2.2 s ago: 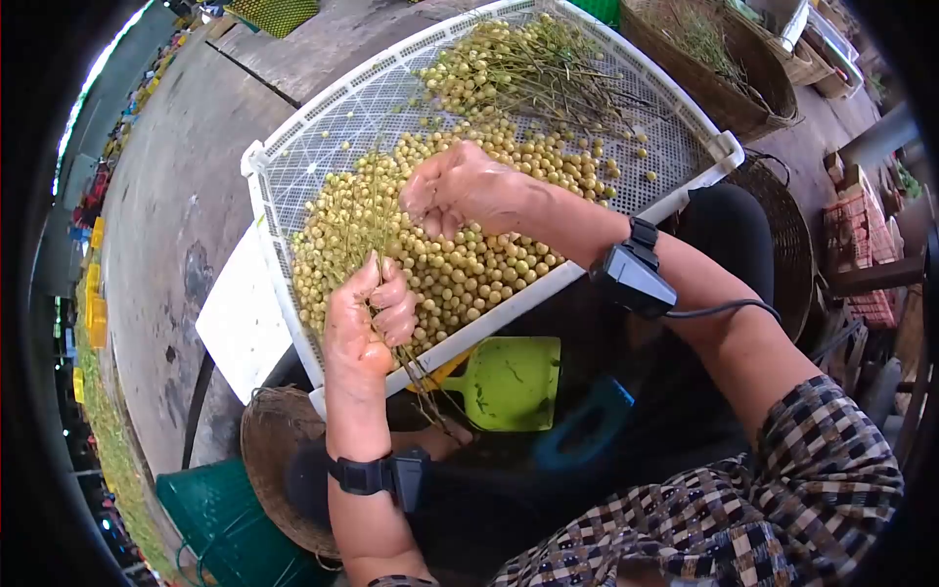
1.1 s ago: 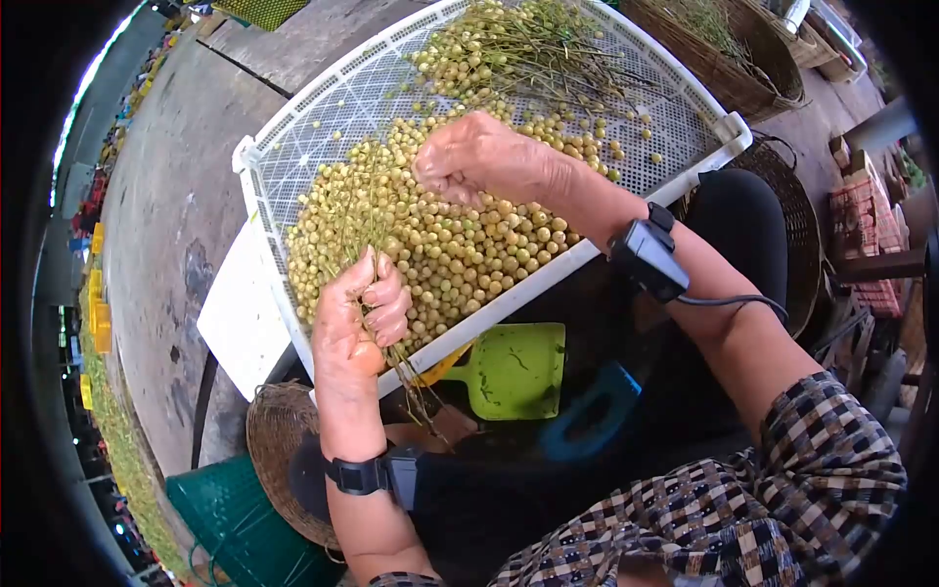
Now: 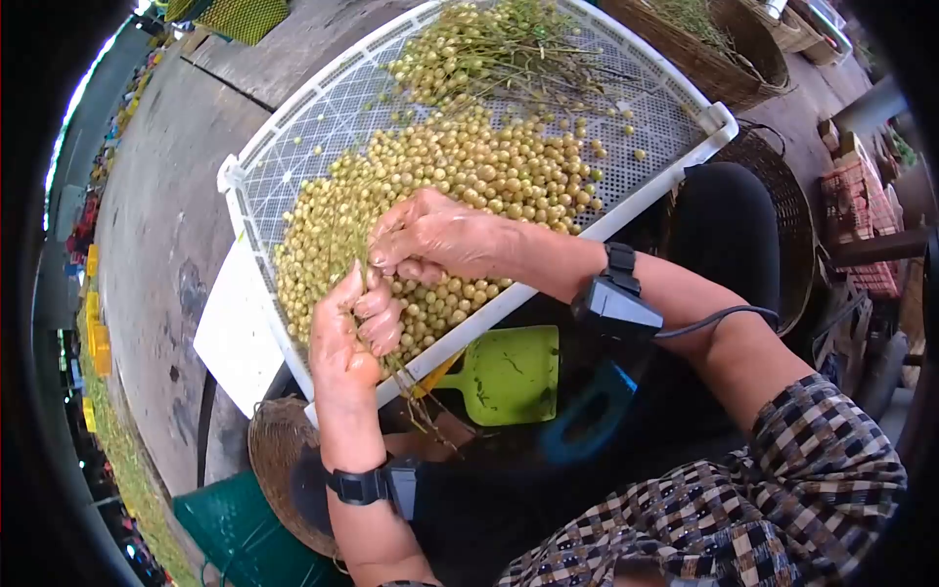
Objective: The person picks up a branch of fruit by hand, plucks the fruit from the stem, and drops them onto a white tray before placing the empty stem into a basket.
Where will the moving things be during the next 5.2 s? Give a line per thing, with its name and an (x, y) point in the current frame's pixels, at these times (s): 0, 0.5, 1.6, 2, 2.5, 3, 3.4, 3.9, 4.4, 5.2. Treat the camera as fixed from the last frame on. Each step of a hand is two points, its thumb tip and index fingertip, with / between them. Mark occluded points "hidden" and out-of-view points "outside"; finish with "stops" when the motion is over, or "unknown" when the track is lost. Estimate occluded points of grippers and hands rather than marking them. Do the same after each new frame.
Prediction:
bundle of thin fruit stems: (359, 276) (350, 291) (375, 265) (381, 266) (419, 269) (410, 256) (380, 266) (371, 262) (364, 263) (349, 268)
branch of yellow-green fruit: hidden hidden (468, 149) (489, 159) (473, 178) (435, 233) (411, 239) (399, 236) (394, 236) (378, 236)
left hand: (354, 261)/(369, 281) (306, 246)/(360, 268) (388, 248)/(396, 275) (396, 250)/(402, 278) (440, 243)/(456, 247) (437, 248)/(442, 248) (401, 260)/(404, 259) (383, 256)/(387, 268) (380, 264)/(381, 273) (360, 260)/(366, 265)
right hand: (379, 254)/(383, 260) (463, 150)/(447, 153) (497, 191)/(495, 192) (520, 176)/(535, 172) (489, 211)/(500, 220) (465, 305)/(461, 293) (500, 205)/(492, 212) (472, 194)/(453, 183) (473, 182)/(473, 187) (463, 190)/(461, 199)

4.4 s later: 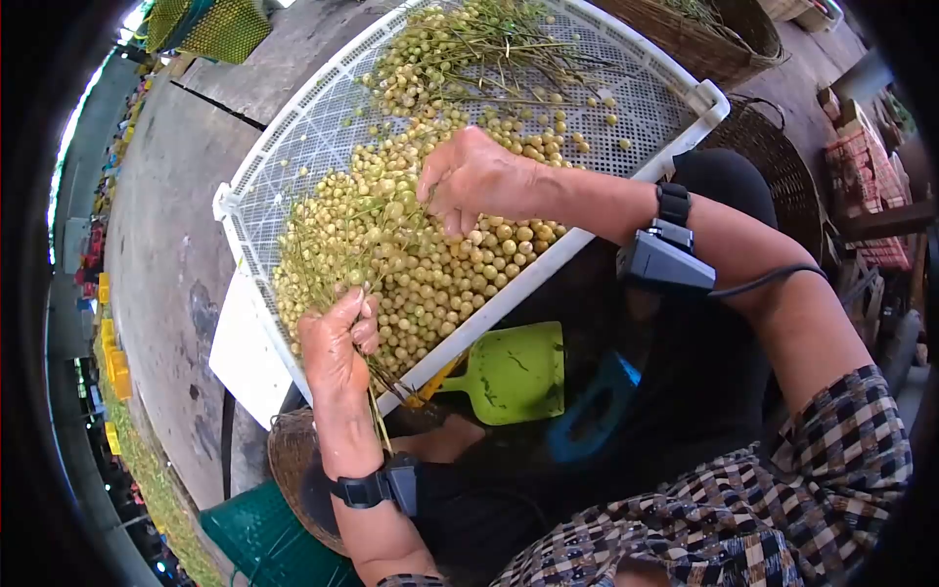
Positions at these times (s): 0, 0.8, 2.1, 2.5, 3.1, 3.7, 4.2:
bundle of thin fruit stems: (343, 291) (329, 298) (345, 305) (344, 307) (336, 296) (359, 276) (349, 290)
left hand: (358, 290)/(361, 299) (338, 290)/(345, 293) (351, 299)/(363, 315) (357, 303)/(369, 305) (366, 309)/(375, 309) (373, 295)/(375, 291) (367, 298)/(364, 292)
right hand: (439, 200)/(440, 205) (428, 211)/(430, 218) (409, 186)/(396, 182) (405, 179)/(400, 180) (550, 89)/(547, 93) (610, 67)/(611, 83) (689, 67)/(680, 62)

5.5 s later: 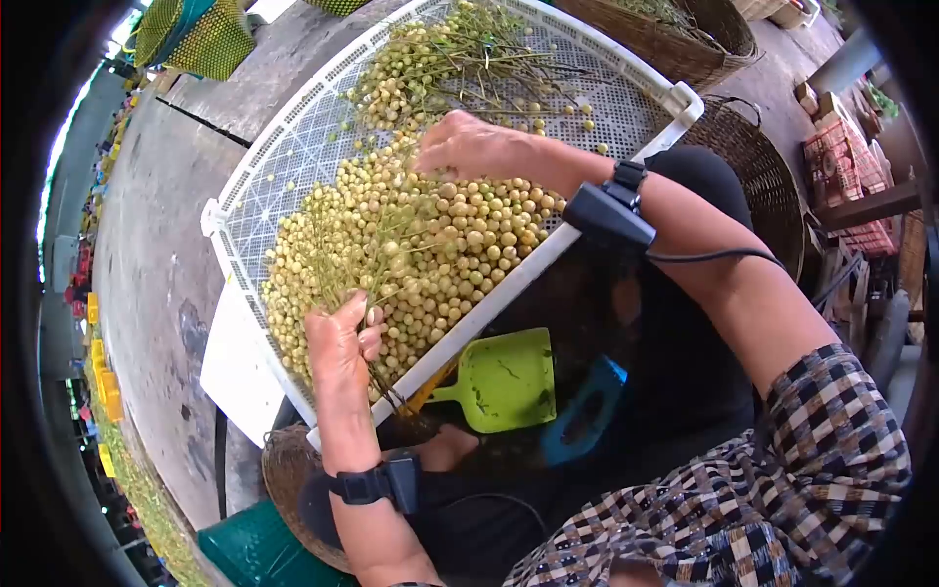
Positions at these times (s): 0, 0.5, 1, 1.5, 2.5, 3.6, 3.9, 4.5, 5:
bundle of thin fruit stems: (357, 291) (363, 284) (350, 287) (348, 291) (330, 288) (325, 290) (329, 290) (329, 288) (331, 281)
left hand: (363, 293)/(362, 296) (364, 293)/(364, 293) (362, 292)/(364, 291) (359, 295)/(361, 296) (357, 303)/(360, 307) (352, 291)/(367, 301) (353, 285)/(368, 297) (353, 285)/(361, 299) (344, 272)/(357, 283)
right hand: (413, 169)/(438, 179) (421, 217)/(385, 189) (402, 226)/(442, 197) (427, 177)/(439, 175) (410, 170)/(432, 176) (406, 158)/(402, 170) (378, 247)/(377, 248) (403, 194)/(404, 198) (370, 276)/(356, 259)

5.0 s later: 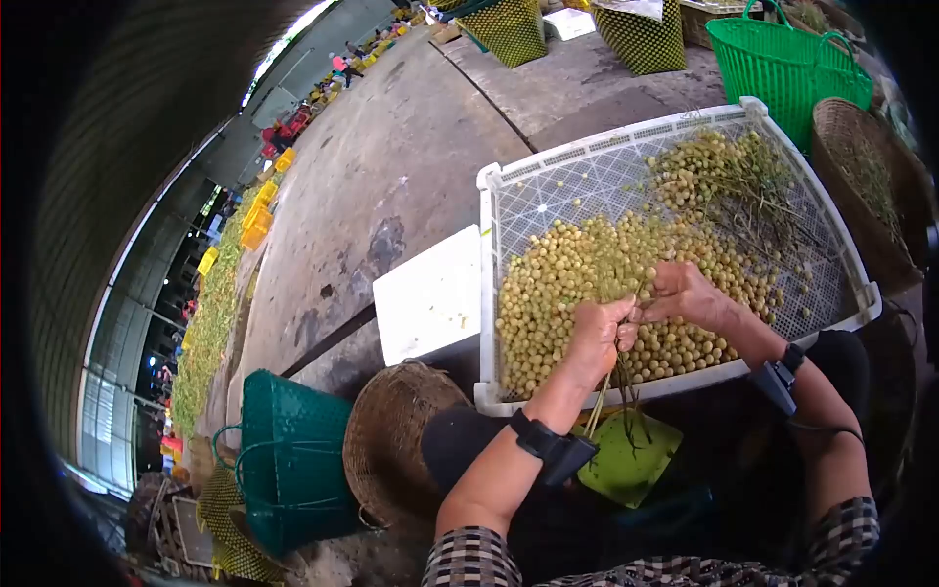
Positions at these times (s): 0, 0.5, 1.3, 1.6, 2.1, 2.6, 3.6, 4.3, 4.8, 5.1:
bundle of thin fruit stems: (615, 293) (625, 296) (622, 301) (628, 302) (626, 301) (629, 304) (631, 307) (631, 306) (625, 313) (625, 303)
left hand: (628, 294)/(631, 306) (640, 310)/(633, 314) (625, 299)/(628, 308) (635, 301)/(636, 306) (628, 298)/(627, 308) (631, 303)/(634, 312) stops
right hand: (651, 308)/(642, 291) (665, 292)/(671, 294) (672, 276)/(667, 276) (667, 285)/(666, 294) (685, 265)/(676, 268) (674, 266)/(672, 269) (673, 284)/(674, 292) (670, 284)/(670, 292) (645, 301)/(651, 313) (662, 286)/(669, 297)

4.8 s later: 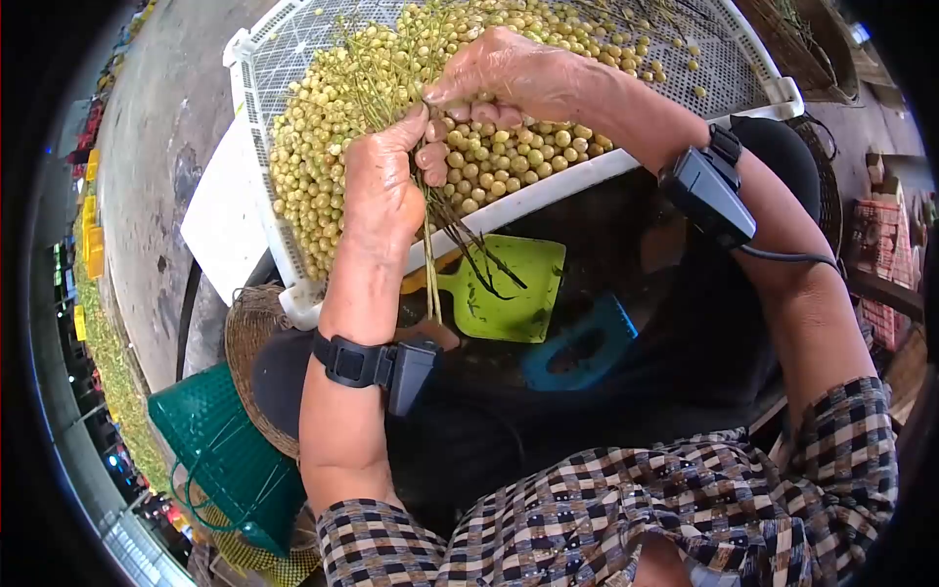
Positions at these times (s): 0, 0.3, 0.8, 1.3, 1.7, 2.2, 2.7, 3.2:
bundle of thin fruit stems: (406, 125) (400, 106) (423, 112) (428, 99) (467, 101) (461, 102) (441, 108) (411, 157)
left hand: (421, 108)/(430, 116) (418, 103)/(424, 119) (452, 115)/(443, 109) (432, 105)/(442, 118) (458, 102)/(467, 138) (457, 107)/(466, 140) (431, 103)/(443, 127) (367, 108)/(397, 103)
right hand: (431, 96)/(451, 110) (454, 64)/(471, 77) (451, 89)/(473, 83) (529, 8)/(500, 13) outside outside outside (439, 198)/(454, 181)

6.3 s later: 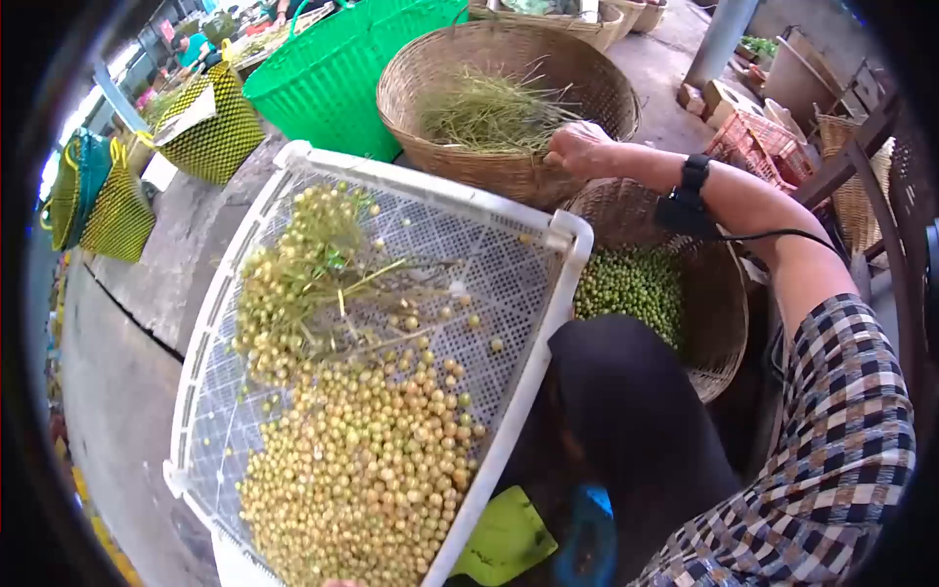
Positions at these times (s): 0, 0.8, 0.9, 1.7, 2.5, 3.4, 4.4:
small fruit sprig: hidden hidden hidden (312, 378) (320, 513) (322, 555) (311, 584)

